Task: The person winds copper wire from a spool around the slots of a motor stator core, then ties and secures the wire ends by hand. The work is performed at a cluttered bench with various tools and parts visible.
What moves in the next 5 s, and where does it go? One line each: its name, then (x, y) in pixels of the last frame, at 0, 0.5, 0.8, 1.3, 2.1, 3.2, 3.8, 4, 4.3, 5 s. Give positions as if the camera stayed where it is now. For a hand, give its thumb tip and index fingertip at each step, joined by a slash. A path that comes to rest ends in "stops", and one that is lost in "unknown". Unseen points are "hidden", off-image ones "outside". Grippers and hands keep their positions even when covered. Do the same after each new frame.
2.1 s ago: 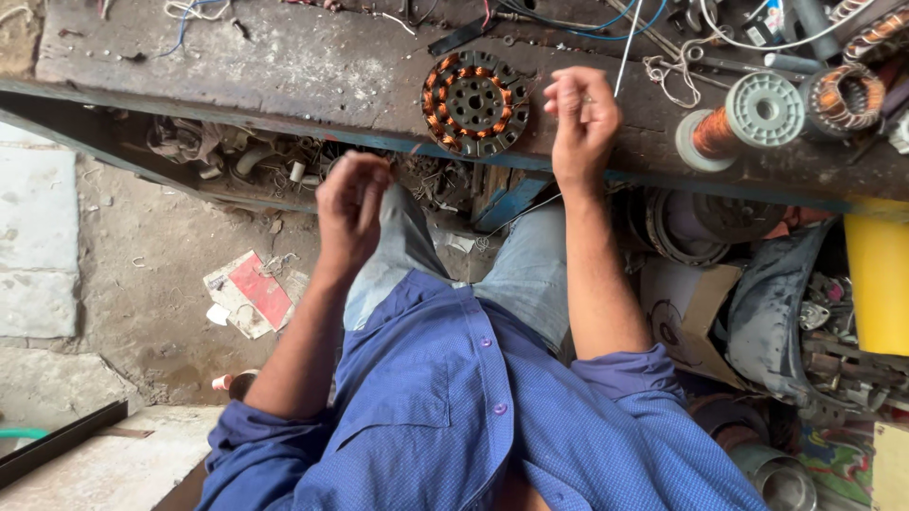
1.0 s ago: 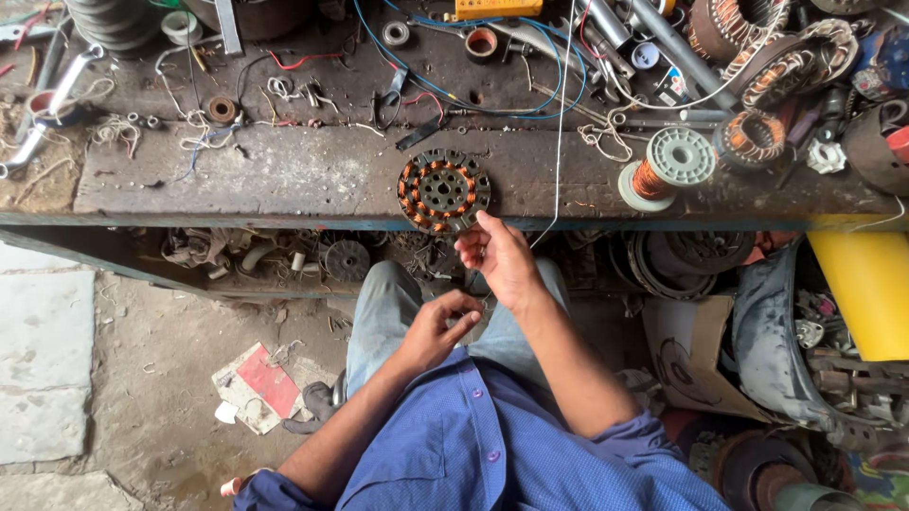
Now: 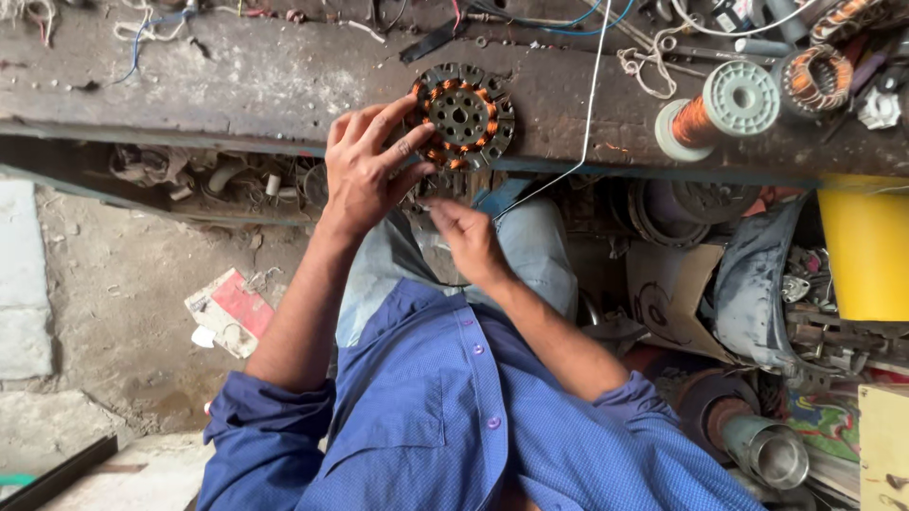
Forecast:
thin copper wire strand: (430, 192) (468, 201) (491, 203) (415, 229) (456, 176) (461, 169) (436, 196) (450, 185) (447, 176) (464, 176)
left hand: (436, 168)/(430, 123) (439, 168)/(430, 125) (439, 168)/(430, 125) (434, 164)/(431, 129) (430, 157)/(425, 125) (431, 150)/(429, 119) (431, 153)/(428, 120) stops
right hand: (433, 214)/(421, 205) (480, 230)/(468, 219) (519, 259)/(499, 244) (416, 272)/(398, 257) (466, 185)/(456, 176) (466, 176)/(465, 171) (438, 221)/(433, 214) (455, 216)/(451, 193) (456, 183)/(445, 172) (477, 193)/(458, 183)

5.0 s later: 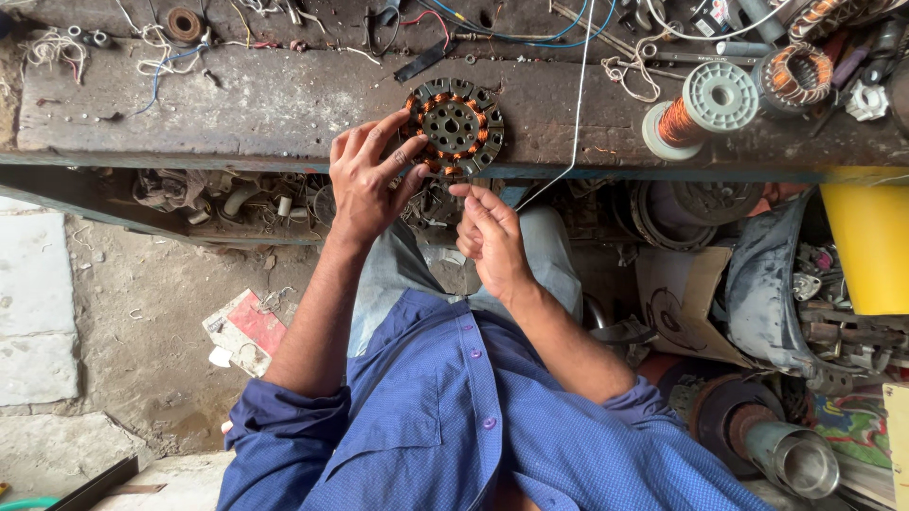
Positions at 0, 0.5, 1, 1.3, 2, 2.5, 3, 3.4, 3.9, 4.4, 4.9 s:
thin copper wire strand: (457, 185) (446, 187) (453, 206) (470, 206) (455, 206) (426, 238) (455, 180) (463, 183) (432, 197) (462, 199) (455, 191)
right hand: (470, 200)/(452, 191) (451, 209)/(433, 200) (462, 234)/(449, 225) (484, 238)/(470, 229) (464, 244)/(445, 230) (433, 272)/(419, 261) (462, 184)/(453, 175) (475, 192)/(464, 189) (431, 215)/(420, 210) (469, 222)/(460, 213) (466, 214)/(457, 197)

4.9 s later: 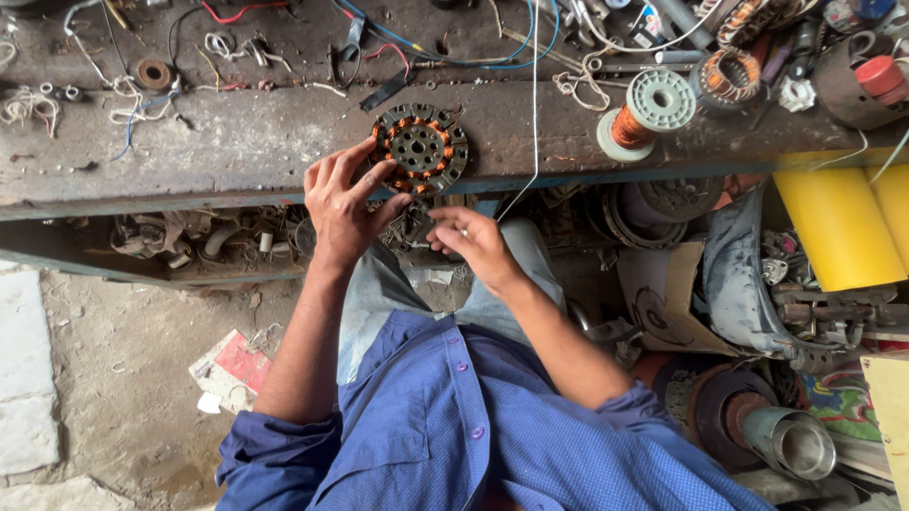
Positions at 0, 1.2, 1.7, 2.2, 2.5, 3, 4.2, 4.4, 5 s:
thin copper wire strand: (430, 210) (414, 223) (415, 203) (433, 203) (430, 205) (405, 226) (437, 199) (421, 205) (426, 213)
right hand: (443, 232)/(433, 216) (421, 239)/(410, 234) (426, 211)/(414, 207) (451, 207)/(435, 210) (445, 210)/(428, 211) (410, 240)/(400, 236) (453, 203)/(438, 203) (425, 218)/(422, 208) (425, 242)/(423, 218)

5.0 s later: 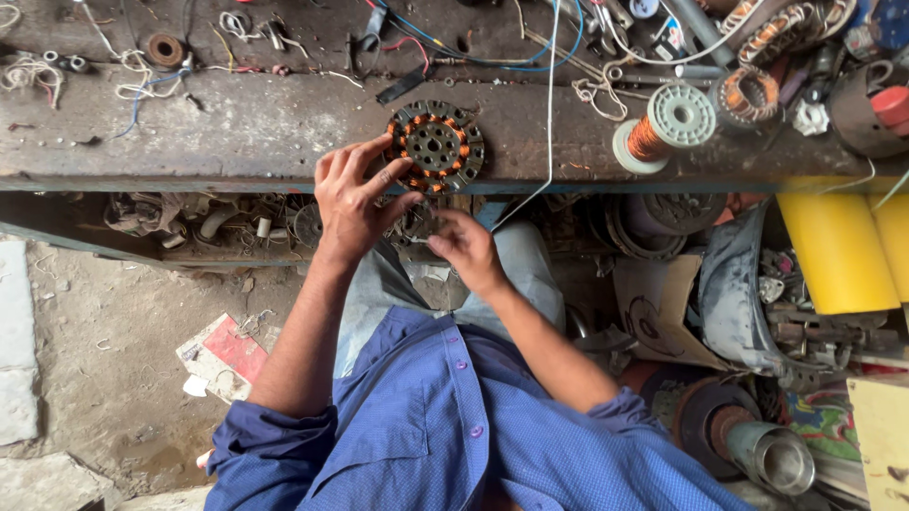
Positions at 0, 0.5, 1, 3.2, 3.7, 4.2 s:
thin copper wire strand: (435, 210) (440, 199) (451, 199) (442, 214) (447, 219) (452, 219)
right hand: (432, 239)/(432, 214) (451, 201)/(443, 201) (464, 200)/(457, 203) (448, 230)/(440, 240) (460, 240)/(452, 250) (463, 242)/(456, 251)

